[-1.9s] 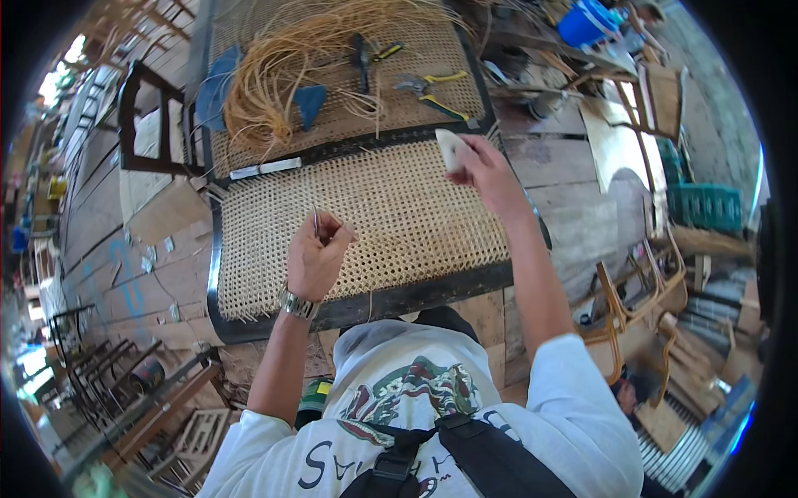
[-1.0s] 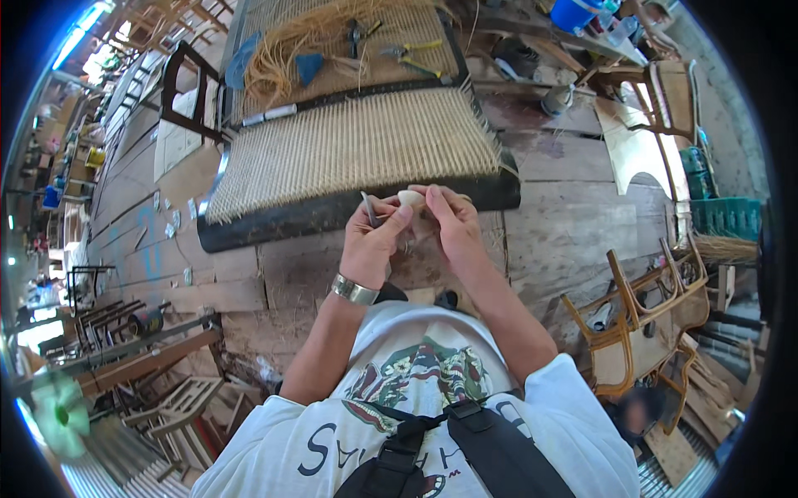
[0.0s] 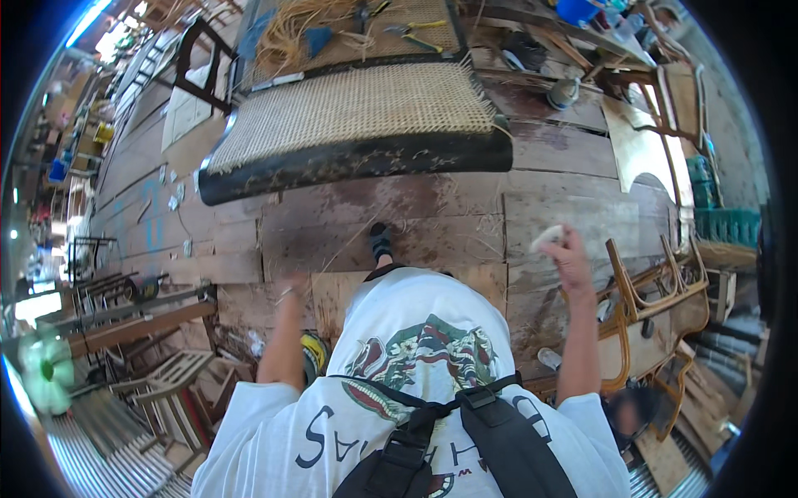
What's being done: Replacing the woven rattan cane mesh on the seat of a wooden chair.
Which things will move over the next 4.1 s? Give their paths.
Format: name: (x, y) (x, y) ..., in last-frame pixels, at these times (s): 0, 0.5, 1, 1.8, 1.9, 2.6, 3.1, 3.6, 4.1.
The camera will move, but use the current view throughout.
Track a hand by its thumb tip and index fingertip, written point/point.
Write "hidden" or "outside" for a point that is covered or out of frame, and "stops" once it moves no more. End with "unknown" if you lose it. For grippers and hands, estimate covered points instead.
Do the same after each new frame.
small white rag: (546, 239) (469, 248) (450, 250) (540, 235) (548, 234) (532, 132) (393, 75) (377, 66) (377, 66)
slim metal weaving tool: (412, 201) (427, 222) (415, 230) hidden hidden hidden hidden hidden hidden
long rattan cane strand: (343, 249) (460, 233) (470, 237) (400, 242) (401, 240) hidden hidden (313, 220) hidden
left hand: (317, 258)/(308, 260) (454, 230)/(445, 233) (440, 242)/(433, 245) (267, 253)/(262, 258) (222, 258)/(220, 261) (252, 297)/(250, 300) (310, 259)/(303, 263) (240, 227)/(237, 235) (417, 174)/(406, 176)
right hand: (555, 256)/(563, 240) (483, 241)/(460, 229) (465, 235)/(447, 233) (536, 230)/(536, 226) (559, 224)/(559, 220) (530, 122)/(531, 113) (367, 109)/(372, 104) (450, 203)/(453, 204) (466, 187)/(461, 171)

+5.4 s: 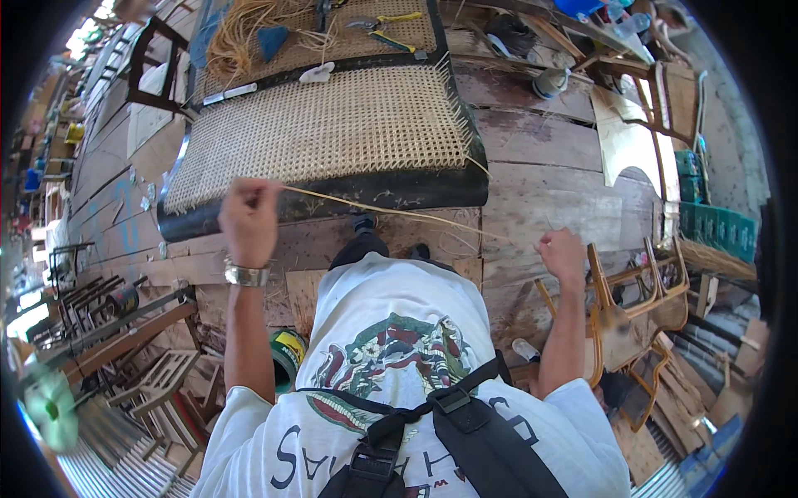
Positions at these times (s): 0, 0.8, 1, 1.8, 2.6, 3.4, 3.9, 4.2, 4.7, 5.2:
slim metal weaving tool: hidden hidden hidden hidden hidden (434, 160) (440, 165) (448, 167) (433, 78) (439, 159)
long rattan cane strand: (399, 213) (479, 188) (471, 168) (465, 165) (463, 168) (465, 167) (460, 166) (465, 166) (459, 122) (464, 167)
left hand: (278, 185)/(273, 189) (434, 167)/(428, 168) (439, 162)/(432, 163) (446, 164)/(437, 167) (444, 162)/(432, 162) (439, 168)/(426, 161) (440, 177)/(434, 168) (442, 169)/(434, 165) (454, 112)/(437, 110) (434, 151)/(421, 153)
right hand: (531, 241)/(539, 237) (493, 203)/(493, 203) (478, 174)/(481, 175) (475, 170)/(478, 175) (473, 170)/(476, 174) (476, 166)/(479, 164) (470, 169)/(473, 163) (473, 174)/(476, 168) (480, 130)/(473, 132) (472, 158)/(477, 163)

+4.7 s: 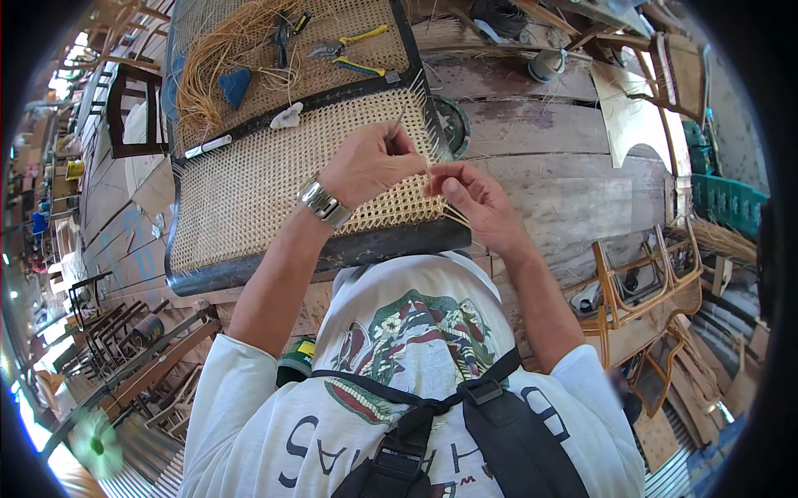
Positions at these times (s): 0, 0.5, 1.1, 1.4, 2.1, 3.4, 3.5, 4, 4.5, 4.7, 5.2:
slim metal weaving tool: (397, 127) (419, 202) hidden hidden hidden hidden hidden (411, 196) (415, 196) (417, 196) (423, 198)
long rattan cane strand: (430, 174) (435, 205) (433, 201) (434, 200) (423, 205) (354, 179) (356, 188) (431, 207) (430, 211) (421, 197) (422, 204)
left hand: (423, 166)/(406, 163) (413, 196)/(401, 196) (416, 198)/(405, 198) (423, 202)/(415, 200) (415, 200)/(411, 203) (335, 135)/(305, 144) (370, 140)/(340, 148) (401, 192)/(395, 190) (413, 191)/(408, 188) (413, 198)/(403, 197) (412, 196)/(406, 199)
right hand: (453, 180)/(447, 181) (454, 198)/(460, 201) (459, 198)/(469, 200) (455, 200)/(463, 201) (452, 206)/(459, 207) (442, 172)/(439, 169) (425, 153)/(414, 154) (451, 192)/(458, 194) (443, 192)/(448, 196) (441, 190)/(451, 192) (444, 197)/(450, 198)

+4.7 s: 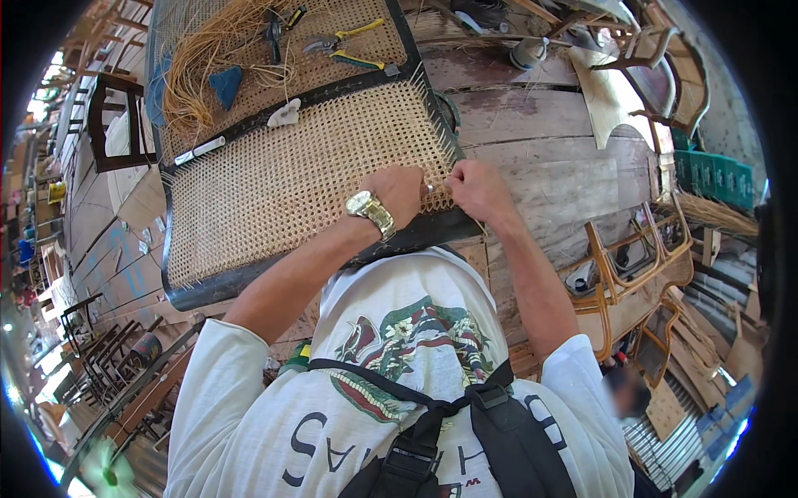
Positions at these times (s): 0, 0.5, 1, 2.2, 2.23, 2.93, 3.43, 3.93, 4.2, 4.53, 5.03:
slim metal weaving tool: (426, 188) (432, 189) (397, 197) (392, 163) (400, 167) (286, 138) (436, 201) (406, 209) (359, 244) (334, 218) hidden
long rattan cane strand: (444, 187) (444, 193) (426, 185) (426, 173) (426, 173) (426, 173) (460, 194) (453, 197) (435, 180) (387, 170) (460, 195)
left hand: (424, 189)/(412, 189) (421, 188)/(414, 191) (427, 192)/(417, 198) (386, 167)/(373, 159) (405, 176)/(394, 165) (300, 142)/(286, 136) (453, 210)/(425, 211) (432, 225)/(410, 221) (385, 245)/(371, 251) (340, 225)/(341, 227) (291, 121)/(280, 108)
right hand: (450, 180)/(458, 182) (453, 187)/(458, 188) (451, 185)/(455, 188) (492, 225)/(499, 221) (494, 230)/(499, 228) (543, 182)/(544, 176) (446, 171)/(443, 164) (441, 187)/(439, 184) (432, 178)/(434, 176) (399, 170)/(403, 166) (437, 128)/(435, 128)

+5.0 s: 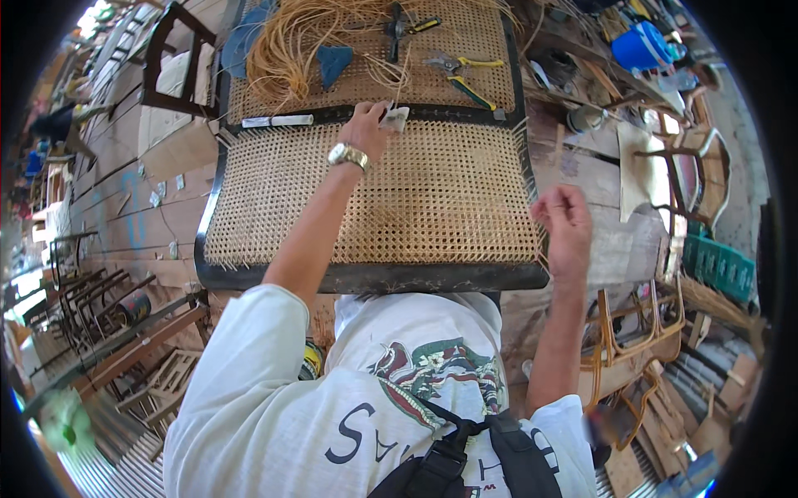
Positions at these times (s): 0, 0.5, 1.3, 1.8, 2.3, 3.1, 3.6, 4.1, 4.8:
small white rag: (395, 118) (436, 74) (431, 80) stops
slim metal weaving tool: hidden hidden (498, 227) (502, 233) (506, 239) (510, 238) (473, 231) (483, 220) (496, 204)
long rattan cane strand: (539, 255) (539, 255) (522, 242) (527, 243) (520, 238) (526, 239) (511, 240) (503, 220) (512, 233)
left hand: (391, 127)/(382, 108) (442, 80)/(431, 76) (494, 221)/(487, 216) (509, 231)/(498, 227) (501, 233)/(490, 225) (500, 229)/(492, 232) (497, 230)/(484, 236) (491, 214)/(464, 200) (499, 210)/(487, 210)
right hand: (547, 193)/(544, 192) (595, 249)/(591, 246) (531, 242)/(533, 246) (533, 243)/(532, 245) (525, 241)/(525, 239) (526, 237)/(528, 243) (519, 241)/(520, 242) (514, 232)/(532, 250) (526, 246)/(529, 241)

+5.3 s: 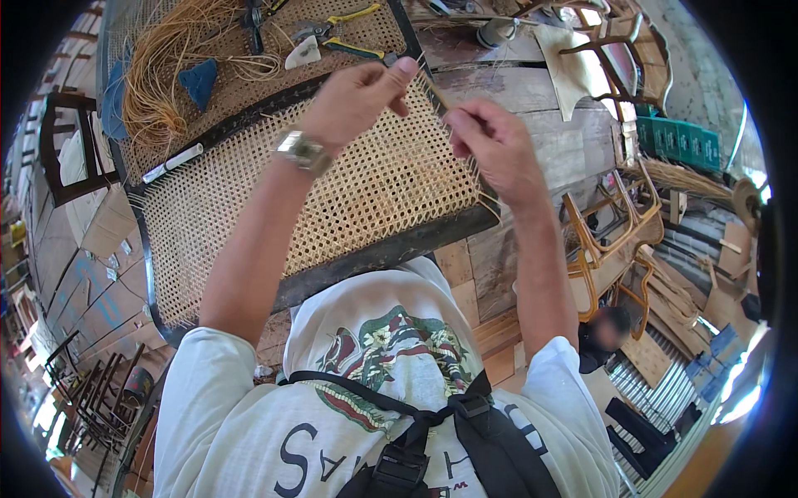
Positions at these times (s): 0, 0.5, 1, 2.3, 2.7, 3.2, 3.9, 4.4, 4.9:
slim metal weaving tool: (391, 60) (421, 161) hidden (399, 188) (398, 182) (393, 186) hidden hidden hidden
long rattan cane strand: (436, 93) (448, 181) (452, 175) (438, 176) (437, 178) (440, 177) (438, 179) (410, 151) (484, 190)
left hand: (421, 76)/(402, 99) (416, 164)/(403, 165) (425, 173)/(420, 168) (421, 179)/(412, 196) (427, 178)/(419, 190) (431, 179)/(414, 185) (429, 175)/(414, 172) (370, 126)/(353, 123) (338, 90)/(316, 84)
right hand: (454, 116)/(447, 124) (454, 178)/(460, 180) (453, 176)/(461, 179) (448, 175)/(455, 169) (452, 176)/(456, 171) (446, 172)/(455, 171) (454, 184)/(451, 178) (446, 173)/(447, 166) (515, 229)/(531, 211)

